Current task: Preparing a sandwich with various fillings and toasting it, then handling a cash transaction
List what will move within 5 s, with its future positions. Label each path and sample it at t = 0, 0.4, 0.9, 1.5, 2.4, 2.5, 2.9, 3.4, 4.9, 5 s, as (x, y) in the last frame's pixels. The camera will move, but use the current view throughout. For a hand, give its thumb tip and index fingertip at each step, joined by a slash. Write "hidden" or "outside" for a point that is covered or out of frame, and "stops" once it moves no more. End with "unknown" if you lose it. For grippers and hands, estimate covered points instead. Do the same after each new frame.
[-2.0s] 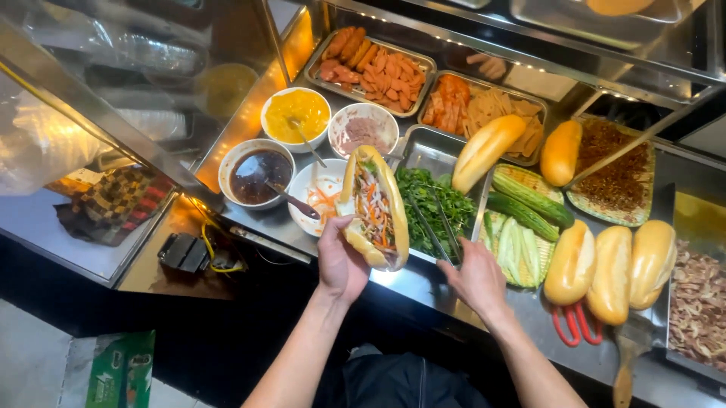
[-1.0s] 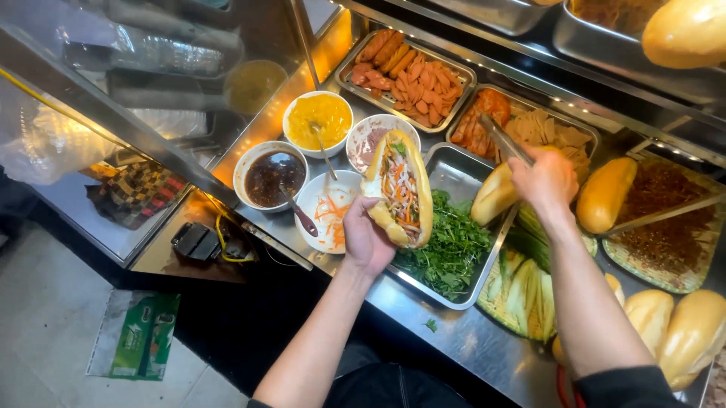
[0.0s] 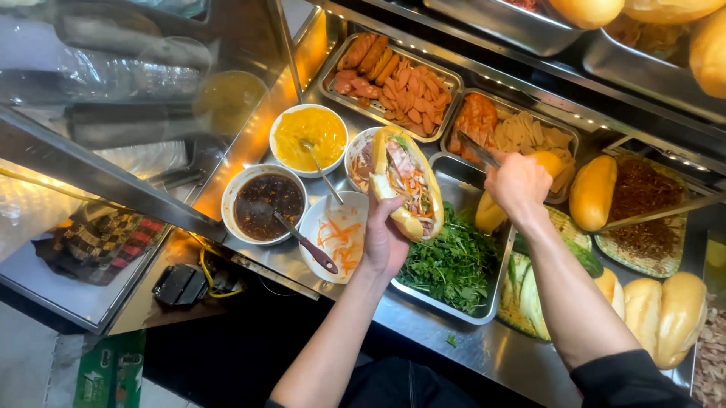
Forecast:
filled baguette sandwich: (406, 184) (421, 170) (414, 169) (420, 173) (433, 171) (434, 172) (450, 181) (462, 212) outside outside
metal tongs: (482, 153) (529, 167) (492, 164) (496, 168) (523, 245) (522, 240) (478, 246) (515, 273) hidden hidden
left hand: (407, 198)/(384, 162) (409, 186)/(412, 160) (403, 189)/(398, 158) (411, 199)/(407, 165) (421, 195)/(428, 163) (423, 197)/(431, 167) (441, 216)/(444, 177) (415, 213)/(447, 190) outside outside
right hand: (486, 174)/(491, 162) (544, 193)/(539, 173) (496, 183)/(502, 166) (501, 185)/(505, 173) (552, 281)/(548, 243) (536, 288)/(544, 245) (479, 288)/(500, 258) (507, 308)/(526, 286) outside outside

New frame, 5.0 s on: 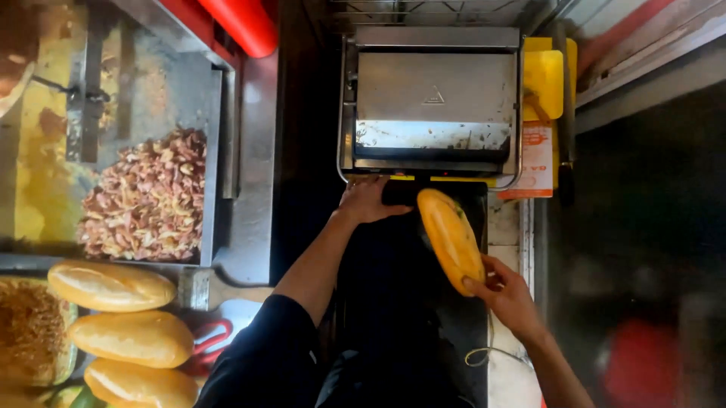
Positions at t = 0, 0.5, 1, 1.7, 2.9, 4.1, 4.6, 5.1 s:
filled baguette sandwich: (451, 241) (433, 172) (417, 120) hidden hidden hidden hidden hidden
steel sandwich press lid with black handle: (433, 102) (457, 44) (460, 29) (435, 89) (363, 126) hidden hidden hidden
left hand: (408, 201)/(389, 174) (391, 86)/(384, 78) (386, 72)/(379, 69) (374, 179)/(379, 176) outside outside outside outside
right hand: (463, 281)/(471, 258) (434, 200)/(443, 190) (419, 130)/(425, 133) (409, 215)/(408, 210) (333, 142)/(325, 132) outside outside outside

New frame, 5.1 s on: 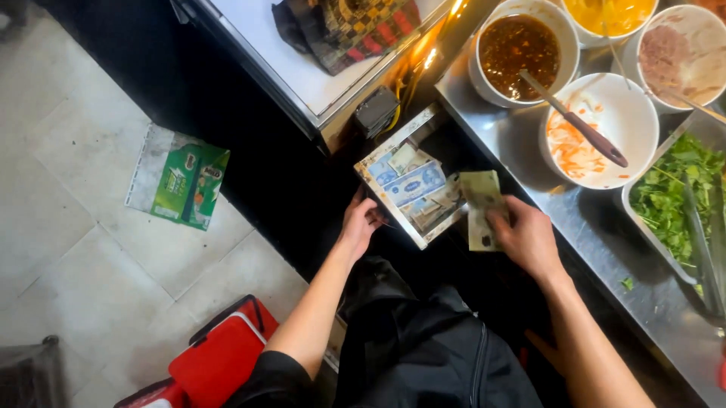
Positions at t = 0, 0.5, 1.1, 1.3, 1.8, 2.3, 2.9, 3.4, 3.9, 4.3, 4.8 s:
green banknote: (483, 210) (410, 166) (401, 188) hidden hidden hidden hidden hidden hidden hidden hidden
bunch of blue and yellow banknotes: (411, 181) hidden hidden hidden (429, 164) (403, 168) (345, 196) (352, 187) (398, 168) (377, 178) (358, 201)
left hand: (380, 200)/(368, 183) (375, 211)/(369, 200) (376, 210)/(371, 202) (378, 213)/(371, 204) (360, 189)/(347, 177) (410, 162)/(400, 162) (358, 191)/(356, 178) (356, 172)/(365, 165) (408, 174)/(389, 163) (398, 190)/(378, 178) (372, 182)/(370, 185)
right hand: (486, 215)/(496, 214) (416, 196)/(413, 181) (417, 179)/(422, 170) (391, 180)/(401, 163) (444, 159)/(438, 147) (439, 139)/(433, 115) (423, 194)/(423, 184) (440, 176)/(446, 149) (431, 166)/(435, 156) (400, 181)/(403, 188) (421, 180)/(426, 181)

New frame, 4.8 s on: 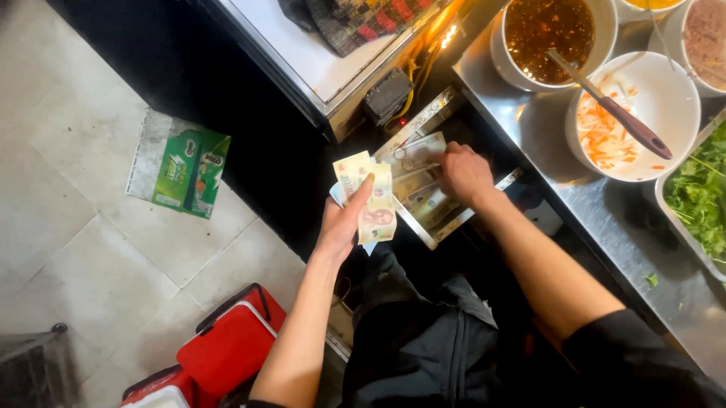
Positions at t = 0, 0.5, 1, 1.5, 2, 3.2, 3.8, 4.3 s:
bunch of blue and yellow banknotes: (366, 199) (361, 196) (382, 185) (372, 180) (346, 186) outside outside outside
left hand: (382, 180)/(379, 182) (380, 182)/(373, 178) (401, 169)/(392, 168) (383, 166)/(371, 162) (366, 179)/(350, 170) outside outside outside
right hand: (432, 173)/(437, 174) (448, 171)/(454, 166) (455, 163)/(459, 149) (431, 153)/(434, 147) (437, 176)/(460, 173) outside outside outside

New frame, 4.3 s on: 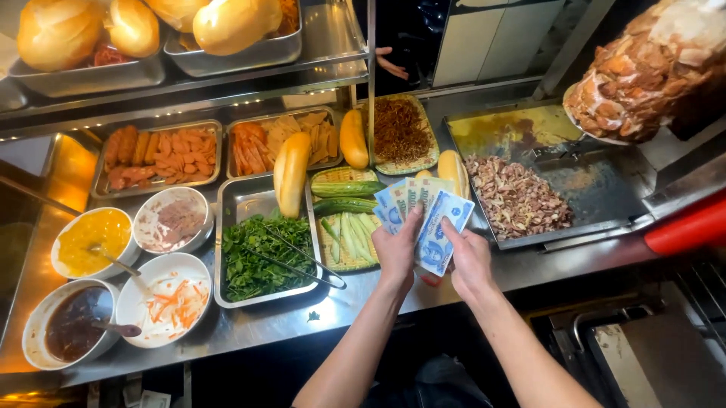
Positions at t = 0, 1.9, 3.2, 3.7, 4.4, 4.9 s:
metal tongs: (302, 257) (302, 257) (302, 257) (303, 258) (306, 260) (387, 245)
right hand: (440, 217)/(437, 229) (497, 152)/(486, 142) (673, 368)/(680, 361) (650, 359)/(671, 351) (454, 257)/(444, 246) (445, 263)/(437, 278)

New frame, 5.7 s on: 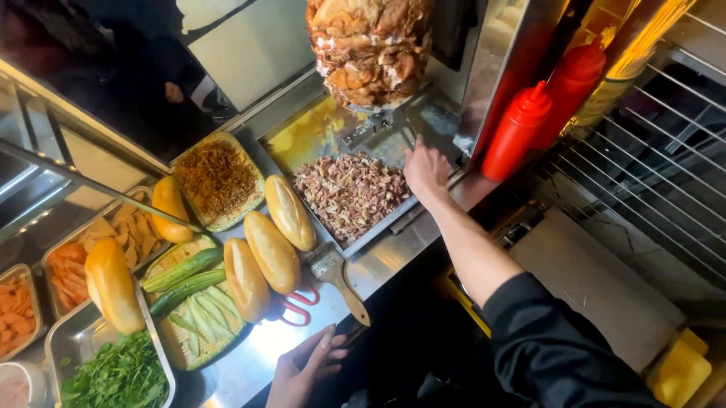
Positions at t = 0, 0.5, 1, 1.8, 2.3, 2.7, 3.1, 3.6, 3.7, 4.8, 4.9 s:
metal tongs: (411, 141) (406, 164) (373, 171) (378, 183) (386, 171) (338, 164) (349, 179) (384, 207) (387, 200) outside outside
steel sandwich press lid with black handle: (596, 289) (596, 289) (596, 289) (596, 289) (596, 289) (596, 289) (596, 289) (596, 289) (596, 289) (594, 298) (591, 303)
wooden-handled scraper: (339, 283) (339, 283) (339, 283) (346, 275) (337, 276) (331, 279) (275, 289) (233, 253) (231, 251) (265, 249) (265, 249)
left hand: (327, 337)/(334, 328) (315, 338)/(324, 325) (298, 329)/(313, 315) (368, 296)/(354, 309) (366, 305)/(352, 311) (351, 304)/(344, 309) (277, 311)/(283, 314) (244, 279)/(236, 274) (236, 271)/(230, 264) (487, 337)/(491, 316) (490, 339)/(490, 317)
right hand: (408, 153)/(421, 139) (414, 182)/(424, 163) (396, 183)/(401, 165) (396, 194)/(406, 175) (396, 185)/(405, 166) (350, 182)/(357, 163) (359, 198)/(365, 177) (405, 236)/(420, 210) (400, 238)/(414, 208) outside outside

